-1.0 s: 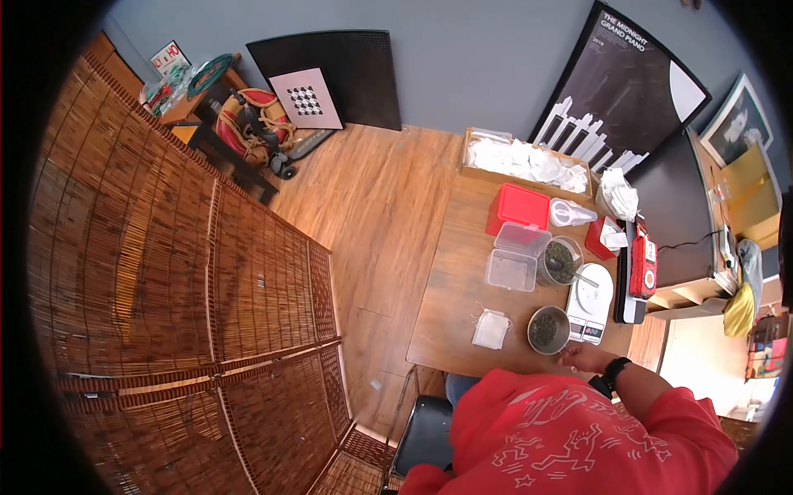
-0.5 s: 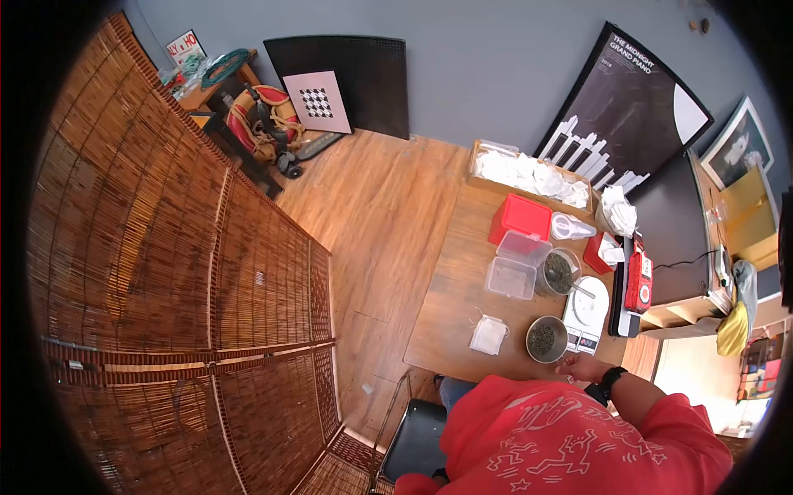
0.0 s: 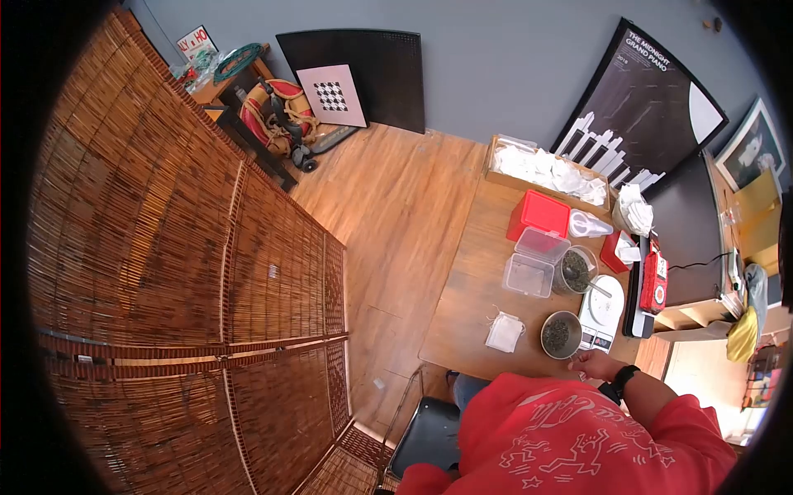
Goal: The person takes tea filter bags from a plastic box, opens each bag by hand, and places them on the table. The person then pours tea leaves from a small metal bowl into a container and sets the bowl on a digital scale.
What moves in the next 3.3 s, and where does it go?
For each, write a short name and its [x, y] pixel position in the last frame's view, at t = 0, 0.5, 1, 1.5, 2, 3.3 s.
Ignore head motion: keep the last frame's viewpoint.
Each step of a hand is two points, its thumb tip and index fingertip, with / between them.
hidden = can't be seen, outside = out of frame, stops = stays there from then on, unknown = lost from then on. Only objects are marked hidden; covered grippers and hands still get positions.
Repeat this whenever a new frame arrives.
small metal bowl with handle: [561, 335] [561, 335] [561, 335] [561, 335] [562, 335] [608, 261]
left hand: [398, 425]/[402, 422] [398, 422]/[402, 419] [396, 422]/[400, 419] [393, 422]/[398, 419] [412, 423]/[418, 420] [415, 380]/[412, 375]
right hand: [570, 368]/[577, 373] [570, 367]/[578, 374] [570, 366]/[582, 372] [569, 366]/[576, 373] [568, 366]/[573, 372] [616, 299]/[613, 294]

